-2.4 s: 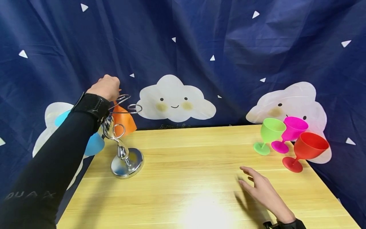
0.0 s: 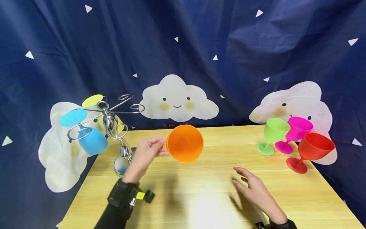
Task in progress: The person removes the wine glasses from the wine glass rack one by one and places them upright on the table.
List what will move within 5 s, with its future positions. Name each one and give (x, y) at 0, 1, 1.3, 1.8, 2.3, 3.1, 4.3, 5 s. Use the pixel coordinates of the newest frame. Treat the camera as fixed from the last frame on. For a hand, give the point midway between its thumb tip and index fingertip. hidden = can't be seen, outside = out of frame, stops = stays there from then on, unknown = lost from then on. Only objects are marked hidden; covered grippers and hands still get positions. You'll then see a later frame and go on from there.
orange plastic wine glass: (181, 144) (193, 175) (198, 176) (201, 175) (213, 170) (252, 162) (280, 152) (286, 150)
left hand: (166, 142) (189, 185) (193, 190) (195, 191) (192, 189) (179, 179) (181, 183) (181, 185)
right hand: (234, 174) (198, 182) (198, 185) (200, 185) (211, 180) (249, 171) (273, 163) (278, 160)

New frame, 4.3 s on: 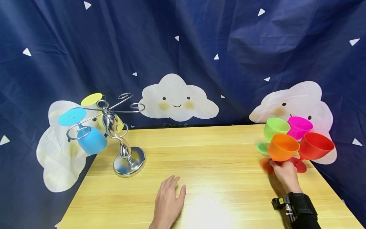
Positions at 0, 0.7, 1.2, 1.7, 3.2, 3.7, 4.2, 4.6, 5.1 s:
yellow plastic wine glass: (104, 118) (104, 118) (104, 118) (104, 118) (104, 118) (104, 118) (111, 119) (115, 118) (119, 117)
left hand: (182, 183) (182, 185) (182, 184) (175, 179) (93, 81) (91, 100) (90, 102) (91, 98) (98, 96)
right hand: (273, 163) (278, 160) (278, 158) (284, 165) (262, 176) stops

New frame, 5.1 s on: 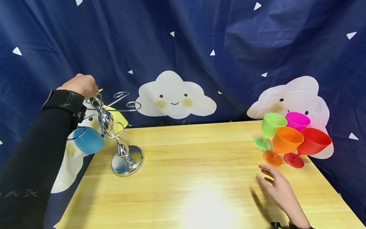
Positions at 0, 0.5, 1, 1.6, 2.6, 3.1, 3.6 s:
yellow plastic wine glass: (115, 116) (116, 117) (117, 119) (111, 118) (68, 100) hidden hidden
left hand: (92, 96) (92, 99) (88, 101) (77, 101) (39, 76) unknown

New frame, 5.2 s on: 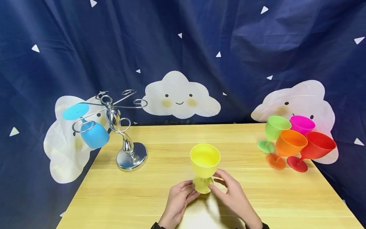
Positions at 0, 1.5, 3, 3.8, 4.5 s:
yellow plastic wine glass: (204, 167) (212, 168) (242, 142) (252, 132) (254, 131)
right hand: (209, 180) (209, 178) (237, 152) (246, 143) (249, 141)

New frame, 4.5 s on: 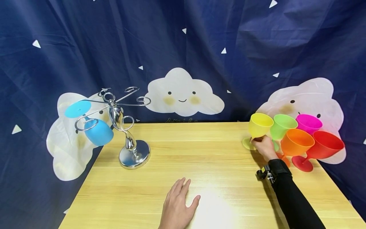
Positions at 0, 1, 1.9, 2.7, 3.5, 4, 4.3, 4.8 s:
blue plastic wine glass: (95, 129) (95, 129) (95, 129) (96, 122) (102, 130) (91, 142) (77, 154) (113, 175)
left hand: (194, 189) (147, 167) (76, 114) (74, 101) (81, 112) (64, 121) (40, 132) (71, 150)
right hand: (253, 140) (244, 163) (243, 173) (244, 175) stops

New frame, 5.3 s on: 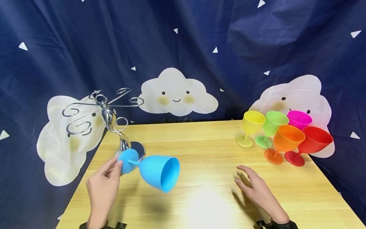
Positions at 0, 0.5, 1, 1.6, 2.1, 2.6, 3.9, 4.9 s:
blue plastic wine glass: (154, 170) (165, 159) (183, 158) (200, 163) (202, 163) (208, 160) (247, 150) (262, 141)
left hand: (117, 160) (150, 173) (178, 175) (193, 178) (194, 179) (190, 175) (184, 176) unknown
right hand: (237, 173) (224, 174) (205, 175) (199, 173) (200, 173) (205, 169) (241, 161) (255, 151)

